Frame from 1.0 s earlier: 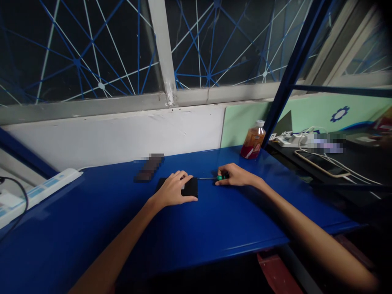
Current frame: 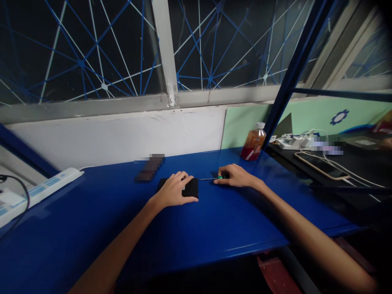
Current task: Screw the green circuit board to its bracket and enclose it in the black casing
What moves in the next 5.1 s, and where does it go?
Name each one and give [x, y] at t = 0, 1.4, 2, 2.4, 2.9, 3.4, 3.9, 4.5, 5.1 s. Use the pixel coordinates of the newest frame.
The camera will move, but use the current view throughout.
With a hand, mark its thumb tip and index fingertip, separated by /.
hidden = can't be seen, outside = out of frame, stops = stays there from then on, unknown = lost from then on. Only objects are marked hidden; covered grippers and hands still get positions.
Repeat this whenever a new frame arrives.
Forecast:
black casing with white label: [185, 189] [185, 189] [184, 190] [185, 190] [185, 190] [185, 190] [185, 190] [176, 189] [177, 188]
left hand: [198, 201]/[196, 178] [198, 200]/[196, 178] [198, 201]/[196, 178] [198, 200]/[196, 178] [198, 201]/[196, 178] [198, 200]/[196, 178] [198, 200]/[198, 176] [206, 202]/[206, 182] [204, 202]/[205, 179]

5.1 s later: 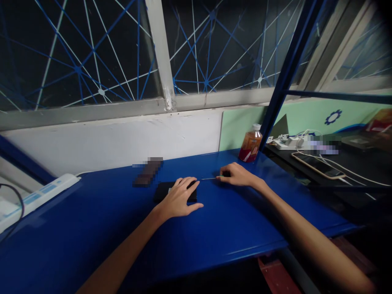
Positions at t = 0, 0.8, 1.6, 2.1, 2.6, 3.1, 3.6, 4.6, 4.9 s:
green and black screwdriver: [219, 177] [219, 178] [216, 184] [216, 184] [218, 184] [216, 185] stops
left hand: [203, 206]/[203, 183] [202, 197]/[198, 179] unknown
right hand: [218, 179]/[223, 180] [218, 178]/[222, 181] [214, 185]/[219, 187] [214, 185]/[218, 187] [215, 190]/[220, 187] [214, 184]/[222, 190] [215, 194]/[218, 188] [216, 192]/[226, 191] [216, 195]/[224, 194]

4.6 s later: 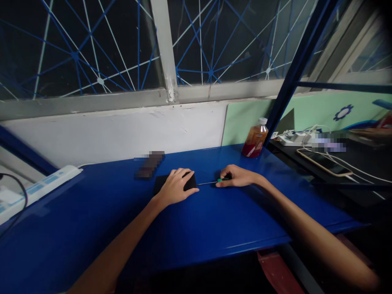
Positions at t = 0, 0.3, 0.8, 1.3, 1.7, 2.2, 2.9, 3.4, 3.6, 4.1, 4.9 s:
green and black screwdriver: [219, 180] [220, 182] [219, 181] [218, 180] [219, 181] [219, 180] [219, 180] [217, 181] [219, 180] [220, 180] [227, 170]
left hand: [199, 189]/[197, 173] [198, 189]/[197, 173] [199, 189]/[197, 173] [199, 189]/[197, 173] [198, 189]/[197, 173] [198, 189]/[197, 173] [198, 190]/[197, 173] [198, 190]/[197, 173] [198, 190]/[197, 173] [198, 190]/[200, 175] [202, 181]/[203, 172]
right hand: [218, 186]/[229, 186] [218, 189]/[226, 188] [217, 182]/[225, 186] [216, 181]/[219, 182] [218, 190]/[222, 183] [218, 185]/[220, 185] [217, 186]/[220, 184] [215, 183]/[218, 183] [216, 184]/[219, 184] [218, 188]/[221, 180] [223, 175]/[229, 171]

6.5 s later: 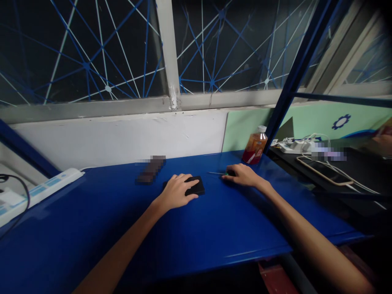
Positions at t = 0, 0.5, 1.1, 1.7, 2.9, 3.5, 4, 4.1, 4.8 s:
green and black screwdriver: [227, 174] [226, 175] [225, 174] [220, 176] [220, 175] [219, 174] [218, 173] [218, 173] [220, 175]
left hand: [198, 195]/[199, 181] [208, 196]/[204, 179] [197, 193]/[200, 178] [187, 190]/[189, 175] [194, 198]/[194, 178] [190, 195]/[196, 177] [191, 195]/[194, 179] [191, 194]/[194, 179] [186, 193]/[186, 180]
right hand: [223, 177]/[229, 176] [223, 178]/[228, 178] [225, 176]/[224, 173] [222, 179]/[222, 176] [219, 177]/[218, 174] [218, 177]/[219, 174] [216, 175]/[218, 171] [216, 175]/[218, 171] [196, 186]/[199, 173]

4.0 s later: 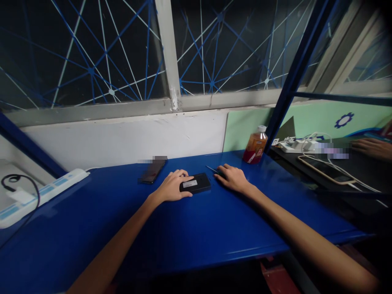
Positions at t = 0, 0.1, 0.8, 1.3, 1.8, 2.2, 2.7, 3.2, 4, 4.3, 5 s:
left hand: [193, 194]/[195, 178] [192, 193]/[195, 178] [188, 192]/[187, 180] [189, 192]/[187, 181] [186, 190]/[186, 178] [186, 189]/[186, 179] [191, 194]/[185, 179] [192, 196]/[185, 181] [191, 195]/[186, 179] [191, 195]/[186, 182] [187, 193]/[185, 181]
right hand: [216, 175]/[219, 171] [217, 175]/[219, 170] [197, 185]/[200, 173] [197, 193]/[196, 180] [198, 191]/[196, 176] [198, 190]/[197, 176] [198, 192]/[197, 177] [199, 195]/[196, 178] [199, 194]/[195, 177] stops

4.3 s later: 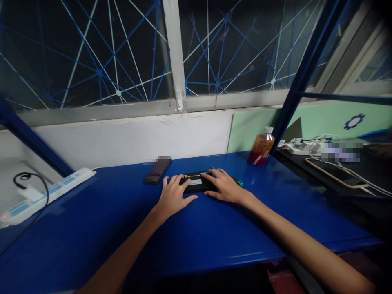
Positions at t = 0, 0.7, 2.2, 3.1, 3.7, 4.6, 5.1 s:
black casing with white label: [195, 182] [195, 183] [195, 186] [195, 187] stops
left hand: [196, 196]/[191, 182] [192, 194]/[190, 182] [190, 203]/[185, 183] [188, 206]/[185, 183] [188, 205]/[184, 185] [185, 210]/[182, 189] [186, 208]/[182, 188]
right hand: [206, 193]/[202, 175] [206, 193]/[203, 177] [208, 195]/[205, 178] [208, 199]/[206, 180] [209, 203]/[208, 182] [212, 207]/[207, 184] [211, 204]/[211, 184]

